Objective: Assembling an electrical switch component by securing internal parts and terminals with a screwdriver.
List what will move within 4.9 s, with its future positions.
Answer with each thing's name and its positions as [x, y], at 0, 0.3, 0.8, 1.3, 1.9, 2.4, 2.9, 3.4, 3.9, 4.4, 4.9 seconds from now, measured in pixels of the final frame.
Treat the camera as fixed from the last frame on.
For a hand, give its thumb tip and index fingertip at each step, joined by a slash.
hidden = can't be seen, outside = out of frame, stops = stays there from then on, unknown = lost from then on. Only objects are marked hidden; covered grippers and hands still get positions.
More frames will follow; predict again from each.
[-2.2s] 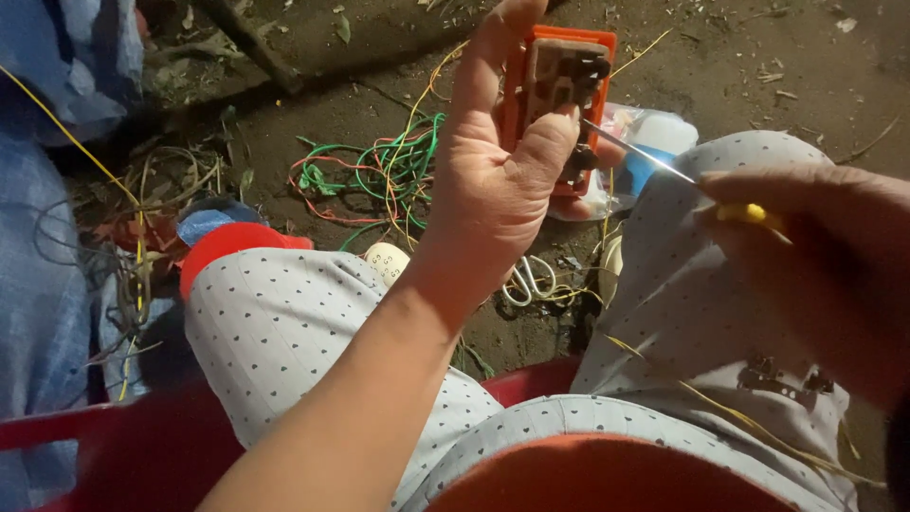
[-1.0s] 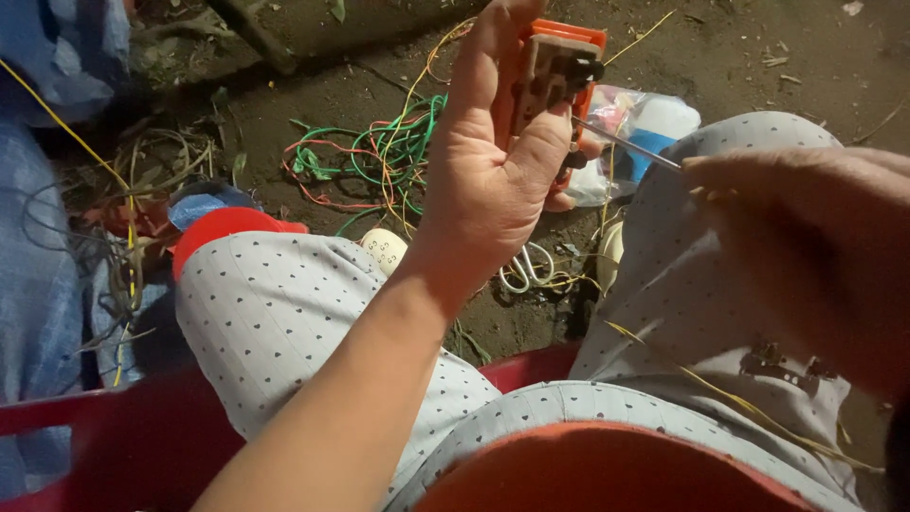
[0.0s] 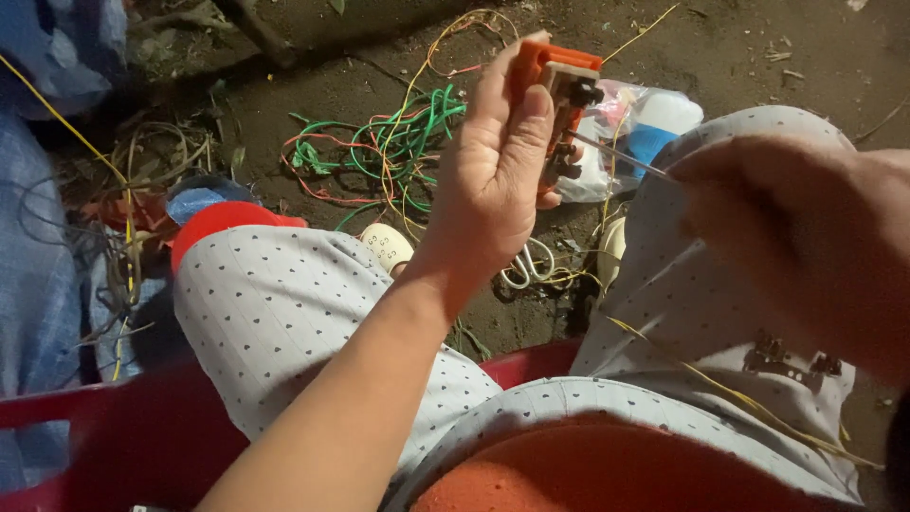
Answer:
orange and beige electrical switch body: [557, 108] [550, 107] [538, 110] [535, 109] [529, 118] [531, 117] [527, 119] [523, 120] [532, 132] [519, 139] [516, 143]
yellow-handled screwdriver: [685, 183] [679, 183] [659, 182] [659, 190] [656, 186] [651, 197] [651, 196] [649, 192] [648, 222] [630, 223] [633, 221]
left hand: [537, 98]/[540, 34] [534, 104]/[542, 51] [524, 113]/[532, 61] [520, 115]/[528, 65] [515, 125]/[527, 77] [520, 123]/[542, 82] [517, 128]/[534, 85] [518, 132]/[534, 93] [524, 147]/[549, 115] [516, 152]/[539, 125] [511, 155]/[531, 131]
right hand: [704, 185]/[678, 181] [693, 195]/[691, 194] [678, 182]/[663, 176] [657, 214]/[675, 216] [669, 194]/[670, 184] [656, 211]/[667, 195] [661, 218]/[682, 199] [665, 205]/[679, 189] [653, 221]/[670, 273] [635, 246]/[653, 220] [654, 230]/[657, 224]

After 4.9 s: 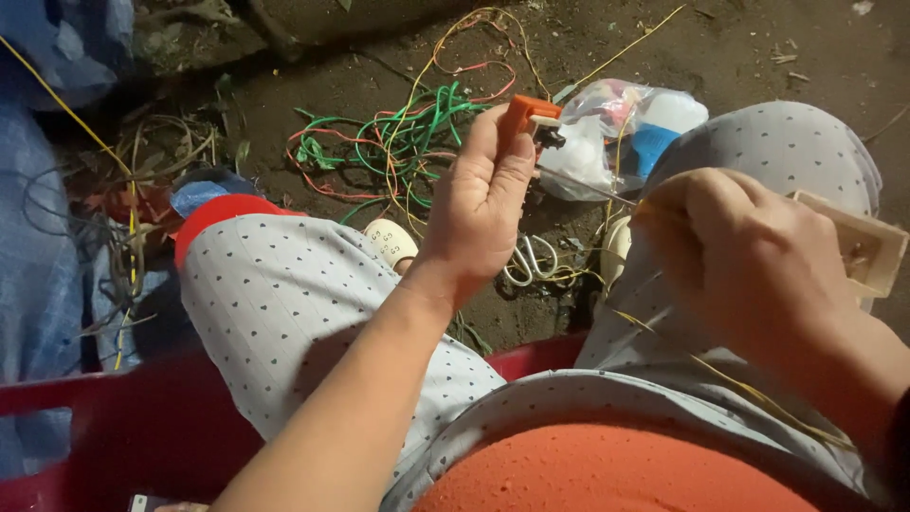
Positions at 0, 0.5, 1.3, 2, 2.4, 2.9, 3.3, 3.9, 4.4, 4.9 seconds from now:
orange and beige electrical switch body: [529, 128] [529, 145] [519, 147] [536, 151] [523, 152] [501, 117] [521, 106] [527, 109] [521, 110] [515, 107]
yellow-handled screwdriver: [643, 209] [633, 230] [626, 228] [643, 237] [631, 240] [645, 173] [650, 157] [646, 187] [640, 194] [641, 174]
left hand: [524, 140]/[544, 117] [519, 163]/[541, 135] [514, 164]/[537, 143] [531, 172]/[552, 144] [519, 172]/[544, 139] [466, 110]/[504, 69] [480, 81]/[520, 56] [502, 108]/[534, 77] [497, 103]/[527, 79] [497, 111]/[525, 82]
right hand: [664, 218]/[667, 213] [635, 226]/[666, 278] [633, 242]/[632, 248] [644, 237]/[632, 275] [626, 239]/[630, 269] [662, 190]/[651, 197] [665, 161]/[654, 195] [654, 182]/[632, 212] [647, 208]/[651, 199] [658, 177]/[655, 179]

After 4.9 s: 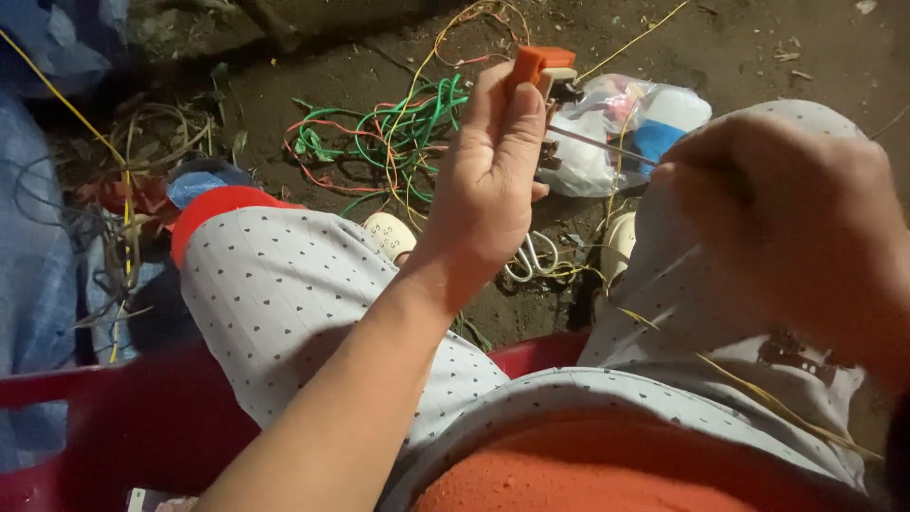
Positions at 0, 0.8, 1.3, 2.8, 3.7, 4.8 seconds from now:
orange and beige electrical switch body: [542, 97] [519, 114] [524, 120] [527, 109] [532, 110] [533, 128]
yellow-handled screwdriver: [665, 168] [643, 171] [640, 194] [654, 173] [655, 175] [649, 181]
left hand: [526, 99]/[551, 72] [495, 90]/[520, 75] [506, 120]/[535, 107] [508, 85]/[539, 75] [514, 68]/[540, 59] [521, 74]/[552, 70]
right hand: [683, 171]/[679, 173] [653, 173]/[666, 177] [645, 186]/[651, 228] [660, 187]/[678, 189] [671, 171]/[671, 186] [670, 175]/[660, 196]

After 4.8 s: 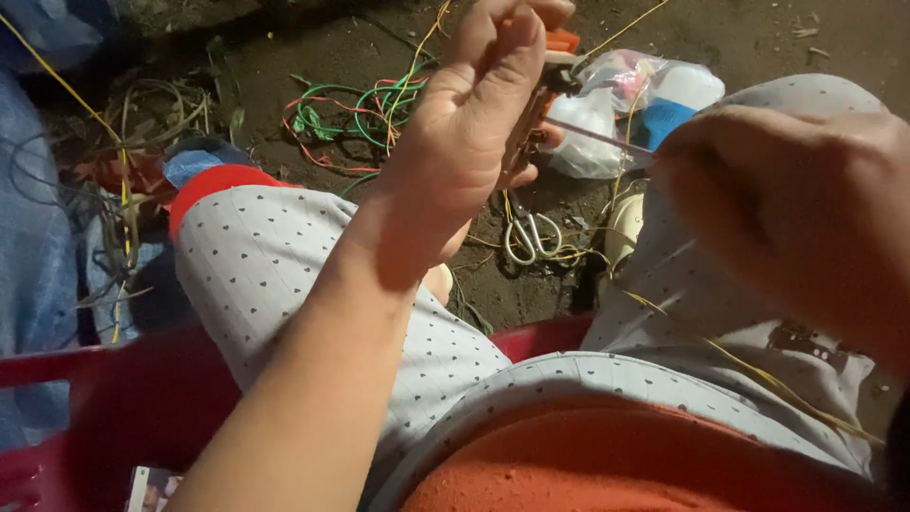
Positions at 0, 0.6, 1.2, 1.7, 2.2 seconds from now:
orange and beige electrical switch body: [539, 97] [548, 123] [573, 108] [566, 87] [572, 57]
yellow-handled screwdriver: [663, 156] [682, 170] [684, 203] [686, 200] [709, 105]
left hand: [525, 32]/[560, 31] [544, 9]/[589, 10] [592, 36]/[580, 116] [594, 47]/[630, 45] outside/[639, 7]
right hand: [687, 150]/[673, 173] [704, 163]/[693, 188] [699, 207]/[683, 223] [701, 204]/[676, 242] [727, 127]/[713, 102]

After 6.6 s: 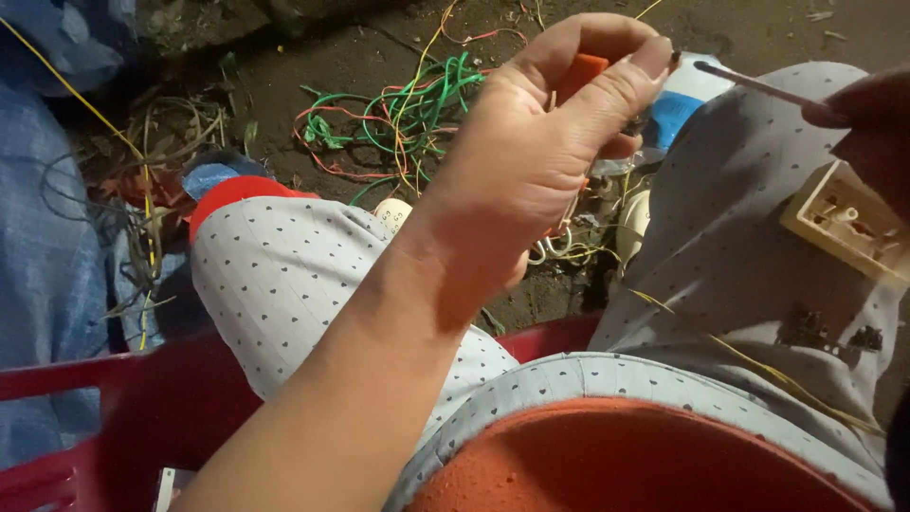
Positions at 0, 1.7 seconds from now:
orange and beige electrical switch body: [586, 102] [563, 100]
left hand: [656, 57]/[662, 69] outside/[598, 10]

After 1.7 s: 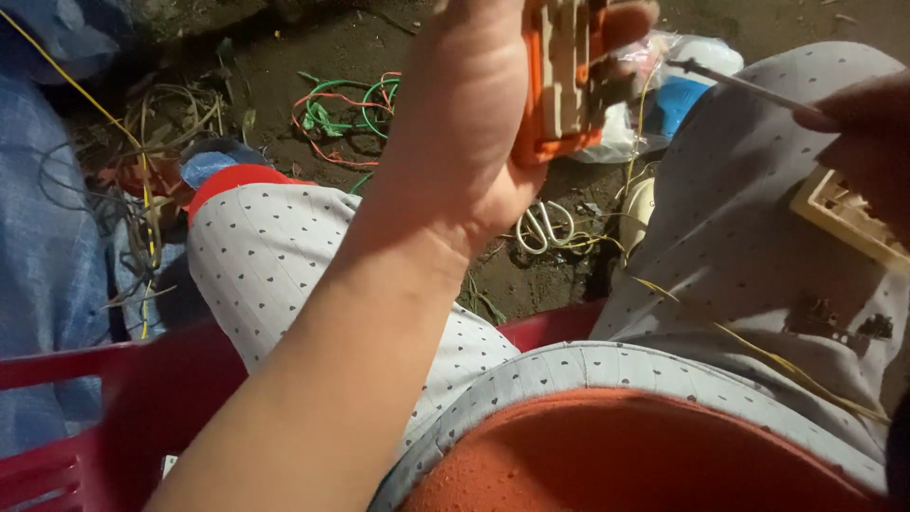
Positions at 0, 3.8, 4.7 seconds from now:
orange and beige electrical switch body: [566, 74] [594, 66] [644, 55]
metal terminal strip with clips: [839, 323] hidden [881, 54]

